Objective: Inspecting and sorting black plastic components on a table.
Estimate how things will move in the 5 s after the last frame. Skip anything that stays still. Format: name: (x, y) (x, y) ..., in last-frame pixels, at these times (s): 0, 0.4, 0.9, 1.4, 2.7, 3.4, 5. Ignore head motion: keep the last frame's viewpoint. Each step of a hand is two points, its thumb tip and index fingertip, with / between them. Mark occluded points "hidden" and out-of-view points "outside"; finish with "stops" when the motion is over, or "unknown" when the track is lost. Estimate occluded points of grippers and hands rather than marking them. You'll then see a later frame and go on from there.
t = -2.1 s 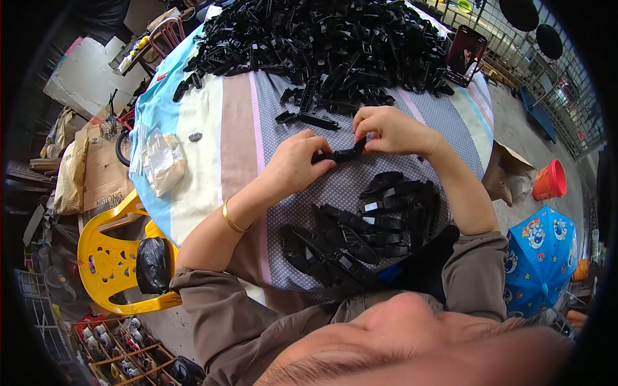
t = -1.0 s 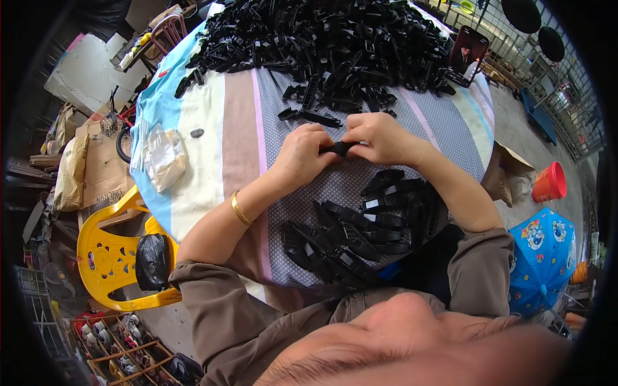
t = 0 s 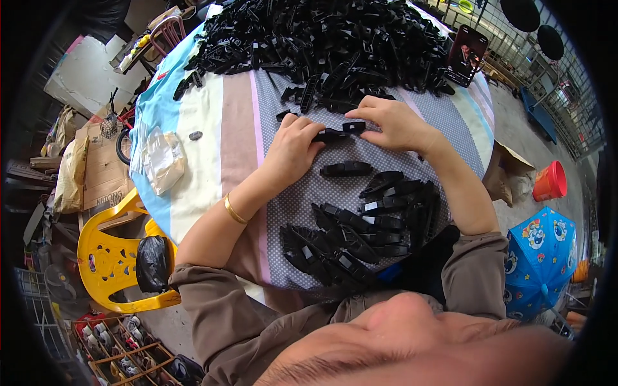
long black plastic component: (326, 135) (320, 142) (329, 139) (336, 141) (355, 161) stops
small black plastic clip: (354, 126) (354, 135) (358, 123) (348, 139) hidden hidden hidden
long black plastic component: hidden hidden hidden hidden (341, 132) (336, 140) (345, 152)
small black plastic clip: hidden hidden hidden hidden (368, 114) (359, 133) hidden
left hand: (317, 146)/(322, 126) (324, 147)/(323, 131) (320, 141)/(317, 128) (332, 149)/(328, 137) (334, 153)/(341, 141) (329, 147)/(325, 136) (312, 105)/(300, 88)
right hand: (365, 132)/(354, 120) (359, 135)/(354, 126) (361, 130)/(357, 117) (352, 144)/(347, 132) (376, 122)/(375, 114) (369, 140)/(363, 129) (349, 132)/(348, 122)

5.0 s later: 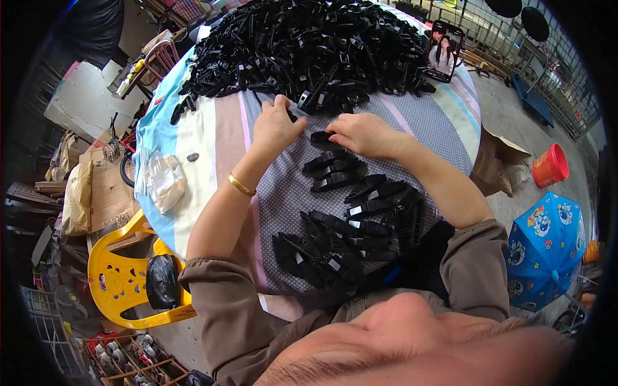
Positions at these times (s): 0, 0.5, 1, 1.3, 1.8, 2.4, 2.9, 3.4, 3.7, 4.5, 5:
long black plastic component: (290, 114) (281, 115) (318, 148) (319, 149) (317, 147) (339, 165) hidden hidden hidden hidden hidden
small black plastic clip: (326, 136) (330, 132) (334, 125) (333, 121) (337, 137) hidden hidden hidden hidden hidden hidden
small black plastic clip: hidden hidden hidden hidden hidden hidden hidden hidden hidden (327, 135) (333, 151)
left hand: (296, 119)/(284, 105) (271, 128)/(276, 115) (311, 157)/(316, 143) (313, 159)/(316, 148) (309, 154)/(309, 143) (321, 164)/(320, 156) (301, 127)/(293, 108) (309, 109)/(329, 95) (316, 102)/(322, 95) (297, 137)/(297, 136) (304, 152)/(301, 137)
right hand: (332, 141)/(330, 132) (337, 138)/(328, 125) (337, 130)/(332, 118) (337, 129)/(331, 118) (342, 140)/(336, 130) (325, 135)/(318, 122) (342, 130)/(339, 123) (344, 144)/(333, 133) (353, 137)/(346, 127) (335, 141)/(327, 129) (339, 157)/(330, 147)

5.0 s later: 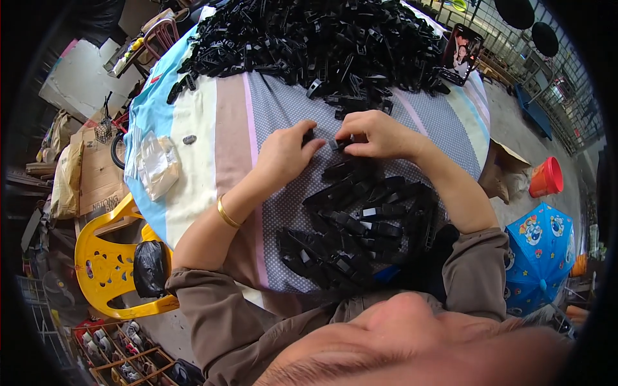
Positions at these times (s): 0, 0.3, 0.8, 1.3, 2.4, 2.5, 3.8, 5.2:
long black plastic component: (309, 137) (315, 142) (326, 143) (346, 158) hidden hidden hidden hidden
long black plastic component: hidden hidden hidden hidden (316, 141) (320, 142) (347, 152) (347, 152)
small black plastic clip: hidden hidden hidden (342, 114) (340, 124) (339, 127) hidden hidden
long black plastic component: hidden hidden hidden hidden hidden hidden (363, 92) (327, 133)
left hand: (311, 142)/(309, 125) (304, 147)/(310, 131) (323, 153)/(318, 142) (334, 147)/(334, 137) (308, 142)/(308, 127) (311, 142)/(309, 127) (326, 124)/(312, 97) (316, 141)/(314, 130)
right hand: (349, 150)/(339, 139) (346, 145)/(337, 133) (348, 145)/(341, 132) (346, 121)/(344, 107) (345, 134)/(341, 119) (343, 137)/(339, 122) (363, 95)/(363, 82) (348, 132)/(342, 117)

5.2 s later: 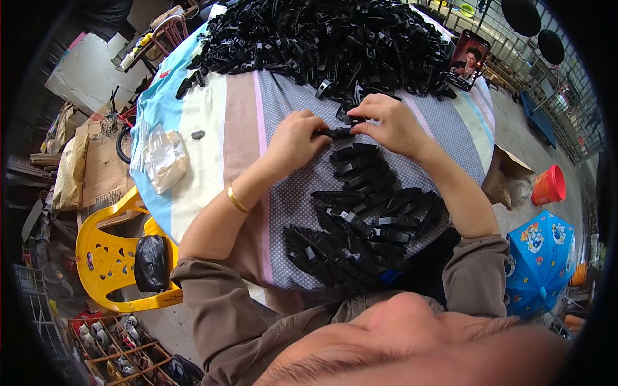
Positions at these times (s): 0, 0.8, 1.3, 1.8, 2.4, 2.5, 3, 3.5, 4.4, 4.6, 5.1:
long black plastic component: (335, 133) (355, 148) (364, 169) (364, 169) (364, 169) (364, 169) hidden hidden hidden hidden hidden
long black plastic component: hidden hidden (325, 119) (332, 134) (335, 138) (338, 137) (355, 162) (361, 170) stops
small black plastic clip: hidden hidden (338, 109) (363, 105) (357, 129) (355, 130) hidden hidden hidden hidden hidden
long black plastic component: hidden hidden hidden hidden hidden hidden (386, 95) (337, 135) (319, 130) (318, 137) (332, 136)
left hand: (325, 140)/(323, 130) (346, 160)/(346, 148) (336, 130)/(327, 104) (324, 142)/(323, 124) (325, 146)/(320, 135) (329, 148)/(323, 136) (349, 171)/(349, 157) (333, 142)/(332, 126) (323, 132)/(321, 118) (307, 133)/(314, 120) (329, 144)/(327, 131)
right hand: (357, 133)/(351, 117) (361, 103)/(352, 94) (337, 117)/(330, 105) (358, 116)/(346, 95) (362, 136)/(353, 123) (361, 139)/(352, 126) (379, 102)/(384, 82) (350, 141)/(347, 127) (355, 127)/(352, 124) (360, 125)/(358, 118) (362, 140)/(353, 127)

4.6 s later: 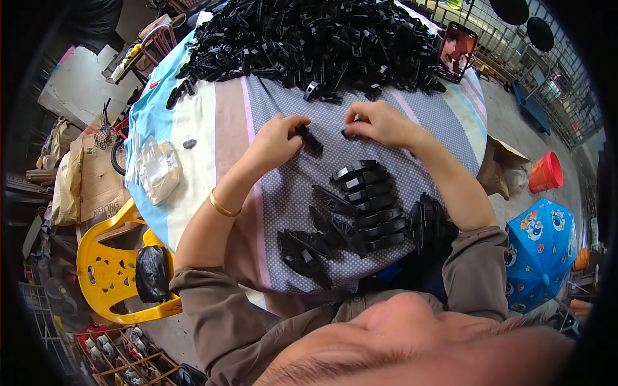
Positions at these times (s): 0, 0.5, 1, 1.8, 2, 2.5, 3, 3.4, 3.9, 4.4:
long black plastic component: (309, 139) (323, 137) (330, 139) (348, 161) (348, 161) (348, 161) (348, 161) hidden hidden hidden
left hand: (299, 135)/(305, 122) (321, 145)/(318, 132) (326, 147)/(325, 135) (287, 36)/(262, 35) (298, 47)/(280, 42) (315, 67)/(306, 51) (323, 147)/(333, 133) (335, 166)/(344, 154) (307, 129)/(308, 124) (308, 149)/(315, 132)
right hand: (351, 125)/(349, 118) (354, 139)/(344, 127) (350, 142)/(342, 130) (356, 100)/(368, 72) (354, 103)/(365, 75) (373, 97)/(375, 89) (366, 125)/(350, 118) (343, 138)/(329, 119) (347, 133)/(338, 130) (354, 167)/(342, 156)

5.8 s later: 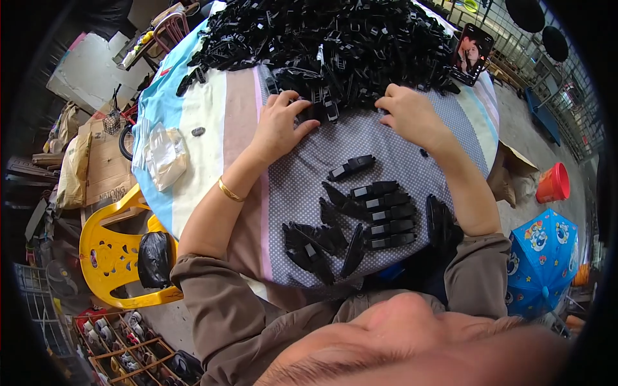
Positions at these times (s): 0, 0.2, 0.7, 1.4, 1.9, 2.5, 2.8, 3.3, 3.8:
long black plastic component: hidden hidden (323, 123) (317, 121) (335, 147) (335, 146) (342, 162) (344, 167) hidden
small black plastic clip: (380, 110) (379, 118) (353, 135) (358, 133) (344, 131) (352, 142) hidden hidden hidden
left hand: (310, 120)/(303, 97) (303, 126)/(303, 102) (322, 133)/(326, 116) (311, 133)/(312, 114) (328, 147)/(326, 131) (331, 155)/(328, 144) (334, 149)/(330, 136) (301, 116)/(310, 97) (330, 142)/(340, 133)
right hand: (382, 119)/(380, 105) (380, 126)/(374, 114) (356, 143)/(353, 127) (357, 140)/(356, 128) (347, 128)/(341, 122) (356, 151)/(352, 141) (359, 162)/(356, 151) (372, 117)/(373, 106) (359, 119)/(355, 115)

